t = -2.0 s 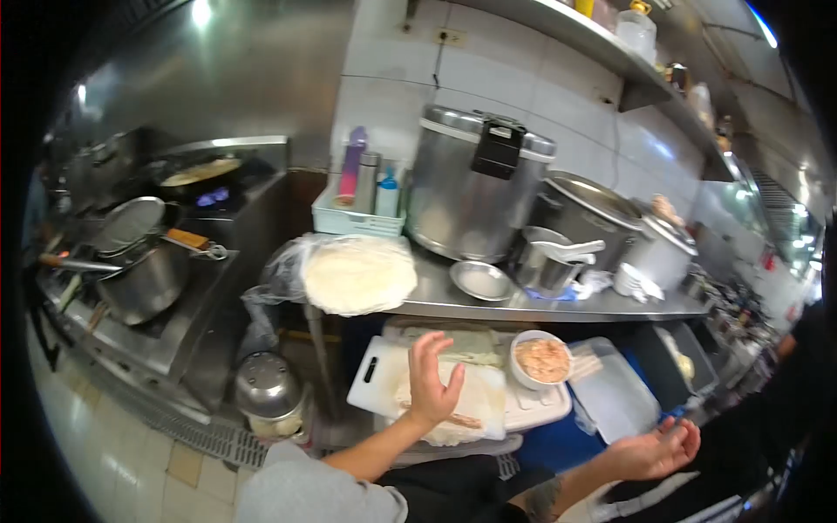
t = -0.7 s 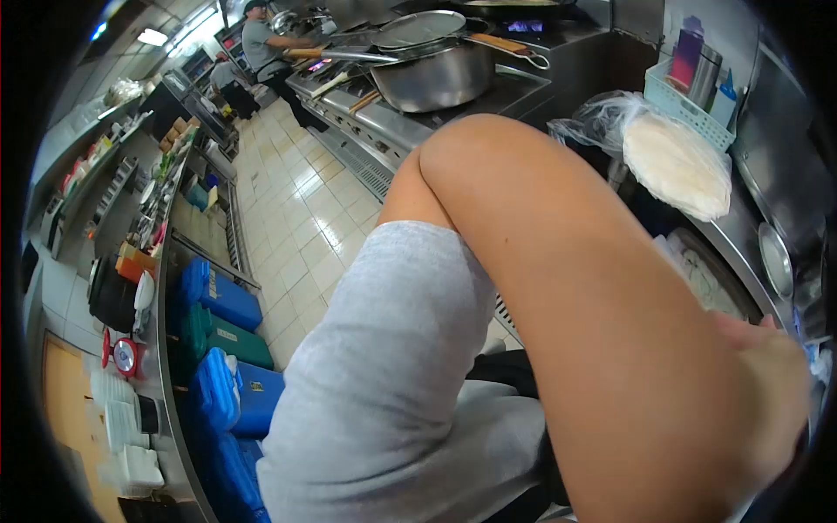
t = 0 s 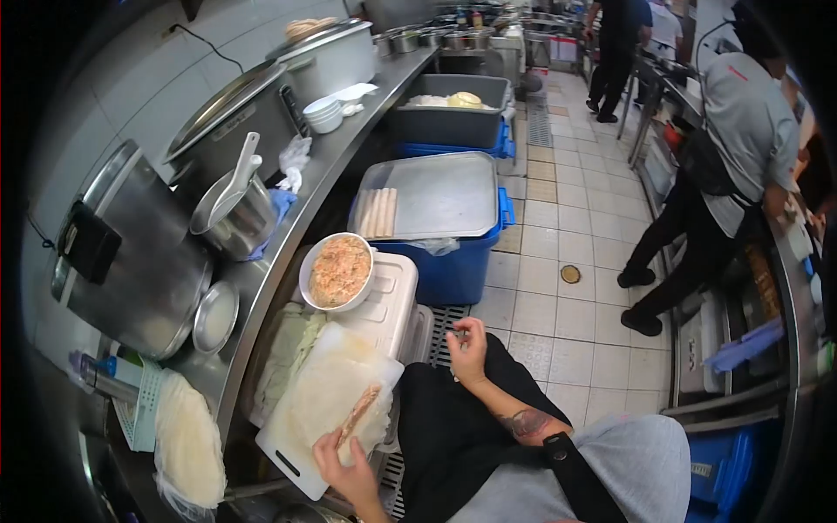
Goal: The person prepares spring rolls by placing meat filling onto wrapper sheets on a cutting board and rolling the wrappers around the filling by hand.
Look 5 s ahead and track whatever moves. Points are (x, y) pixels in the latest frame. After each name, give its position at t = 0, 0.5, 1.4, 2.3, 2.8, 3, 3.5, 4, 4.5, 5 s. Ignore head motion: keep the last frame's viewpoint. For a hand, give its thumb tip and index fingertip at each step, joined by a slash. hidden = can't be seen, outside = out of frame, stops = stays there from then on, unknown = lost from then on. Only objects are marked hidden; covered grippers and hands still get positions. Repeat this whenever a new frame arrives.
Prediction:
spring roll wrapper with meat filling: (345, 405) (338, 418) (338, 415) (325, 401) (329, 405) (330, 401) (335, 401) (340, 408) stops
left hand: (354, 444)/(339, 432) (313, 480)/(296, 475) (366, 470)/(347, 449) (310, 405)/(310, 393) (314, 396)/(312, 384) (313, 396)/(312, 384) (310, 395)/(313, 384) (326, 383)/(325, 372) (325, 384)/(326, 372) (312, 398)/(312, 383)
right hand: (448, 335)/(455, 326) (397, 376)/(404, 361) (373, 429)/(376, 432) (336, 432)/(324, 428) (335, 434)/(326, 426) (330, 443)/(320, 434) (332, 449)/(319, 440) (358, 413)/(345, 406) (349, 428)/(340, 418) (340, 439)/(329, 431)

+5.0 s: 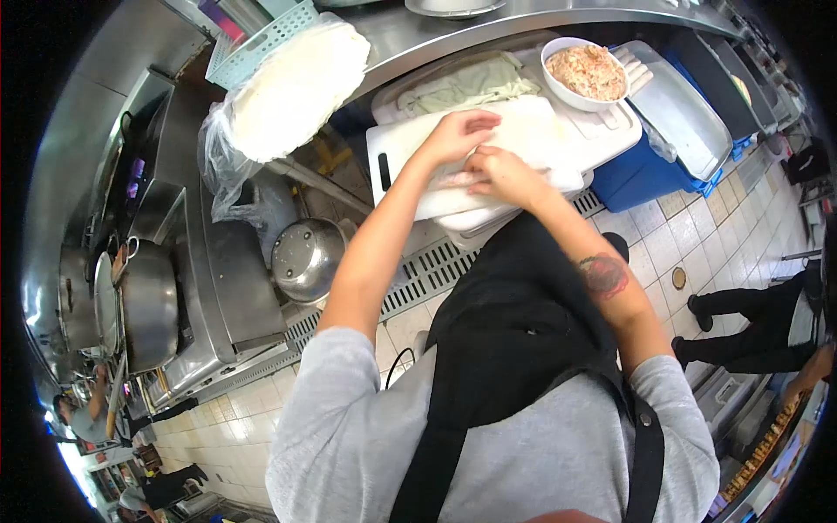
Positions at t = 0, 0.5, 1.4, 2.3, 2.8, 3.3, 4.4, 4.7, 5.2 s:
spring roll wrapper with meat filling: (502, 165) (494, 169) (496, 167) (483, 158) (487, 164) (488, 159) (479, 150) stops
left hand: (488, 133)/(498, 122) (463, 191)/(461, 178) (459, 189)/(455, 175) (449, 169)/(449, 160) (472, 181)/(477, 164) (454, 176)/(458, 164) (441, 161)/(448, 147) (438, 149)/(444, 143) (437, 159)/(439, 145)
right hand: (474, 189)/(473, 173) (521, 181)/(522, 170) (532, 181)/(534, 169) (523, 158)/(520, 152) (496, 177)/(492, 162) (525, 169)/(520, 156) (519, 153)/(514, 146) (515, 138)/(509, 135) (526, 151)/(518, 136)

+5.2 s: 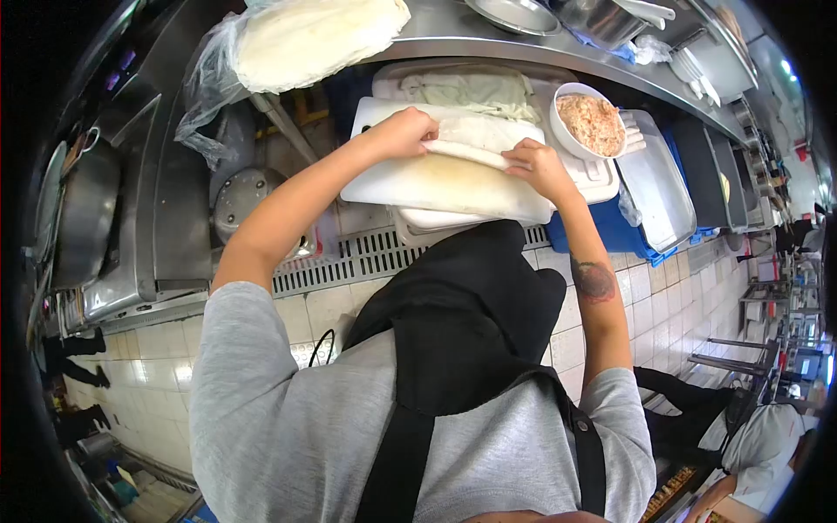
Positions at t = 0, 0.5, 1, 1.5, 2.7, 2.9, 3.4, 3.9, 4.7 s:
spring roll wrapper with meat filling: (468, 150) (474, 144) (473, 140) (471, 131) (479, 118) (477, 140) (476, 147) (477, 164) (466, 170)
left hand: (421, 150)/(429, 138) (423, 137)/(429, 130) (427, 136)/(437, 121) (426, 122)/(432, 119) (469, 125)/(474, 115) (463, 146)/(473, 131) (470, 168)/(477, 125) (473, 192)/(477, 144) (474, 230)/(482, 229)
right hand: (509, 172)/(506, 157) (521, 159)/(520, 154) (517, 152)/(515, 144) (518, 140)/(515, 138) (491, 134)/(490, 120) (490, 150)/(486, 136) (471, 159)/(487, 124) (468, 179)/(484, 145) (485, 180)/(484, 168)

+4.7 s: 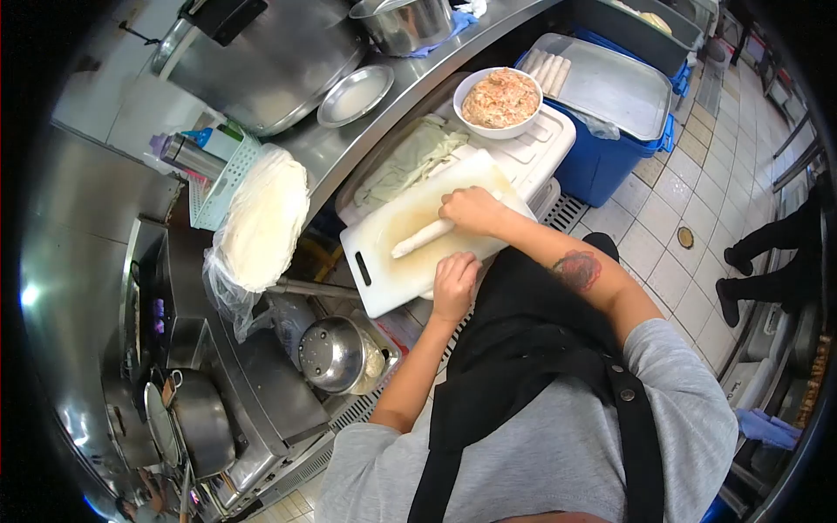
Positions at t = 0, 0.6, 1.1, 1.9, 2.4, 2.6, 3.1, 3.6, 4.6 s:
spring roll wrapper with meat filling: (439, 229) (441, 243) (417, 247) (431, 249) (427, 271) (432, 268) (411, 201) (426, 183) (435, 212)
left hand: (475, 270)/(478, 265) (421, 215)/(430, 224) (444, 226)/(440, 218) (467, 231)/(465, 234) (474, 263)/(459, 265) (480, 254)/(469, 251) (334, 200)/(344, 181) (458, 185)/(449, 196) (468, 181)/(455, 193)
right hand: (459, 224)/(451, 215) (465, 257)/(466, 241) (401, 245)/(402, 233) (428, 238)/(434, 223) (444, 255)/(425, 243) (438, 241)/(436, 233) (466, 207)/(451, 181) (409, 151)/(410, 148) (440, 181)/(437, 173)

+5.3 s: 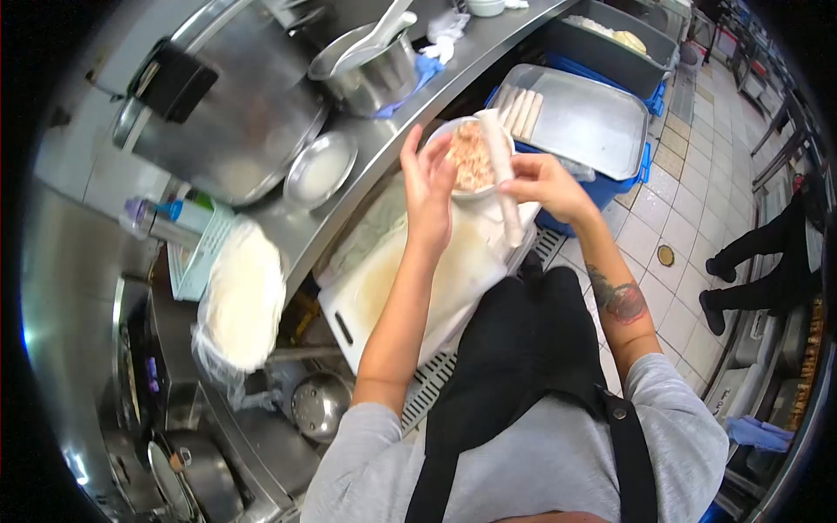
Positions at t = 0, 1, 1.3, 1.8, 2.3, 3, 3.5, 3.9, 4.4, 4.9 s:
spring roll wrapper with meat filling: (502, 177) (540, 121) stops
left hand: (449, 160)/(429, 132) (455, 278)/(450, 262) (455, 280)/(452, 264) (438, 298)/(432, 284) (272, 322)/(258, 316) (265, 303)/(257, 298) (263, 301)/(259, 299) (263, 306)/(257, 306) (244, 300)/(246, 299) (264, 326)/(253, 316)
right hand: (502, 187)/(494, 176) (555, 113)/(554, 105) (549, 110)/(544, 106) (543, 130)/(540, 123) (565, 226)/(565, 209) (566, 233)/(566, 223) (551, 239)/(549, 232) (488, 253)/(482, 246) (300, 308)/(279, 298) (257, 300)/(251, 291)

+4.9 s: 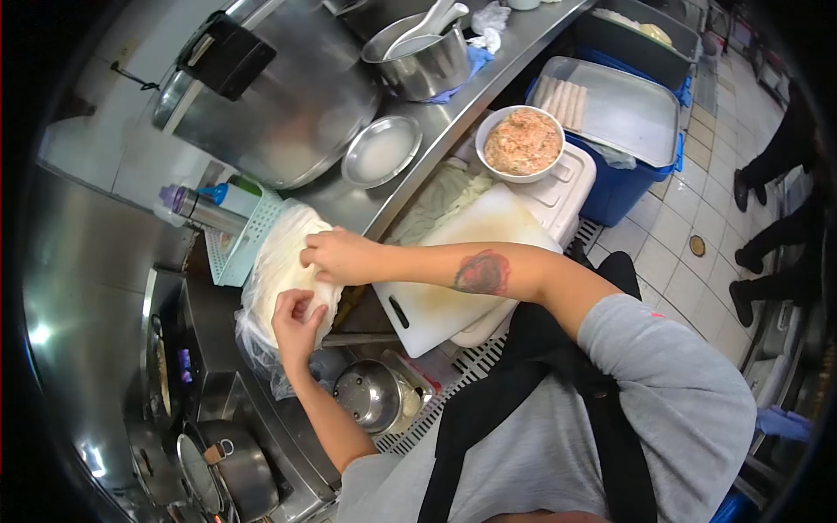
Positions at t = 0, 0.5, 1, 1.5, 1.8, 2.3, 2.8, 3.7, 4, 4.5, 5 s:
thin round wrapper sheet: (296, 275) (296, 285) (271, 286) (269, 289) (288, 315) (436, 327) (478, 270) stops
left hand: (321, 308)/(310, 297) (313, 319)/(289, 305) (254, 318)/(254, 310) (305, 296)/(289, 287) (306, 273)/(285, 260) (291, 283)/(287, 275) (491, 302)/(483, 282) (455, 305)/(436, 283) (450, 303)/(433, 283) (450, 303)/(433, 278) (444, 301)/(426, 282)
right hand: (316, 279)/(309, 270) (304, 273)/(302, 269) (274, 281)/(274, 271) (272, 266)/(255, 271) (272, 279)/(258, 272) (378, 302)/(370, 290) (502, 235)/(501, 224) (391, 180)/(383, 170) (392, 167)/(390, 166) (452, 267)/(447, 229) (485, 224)/(481, 194)

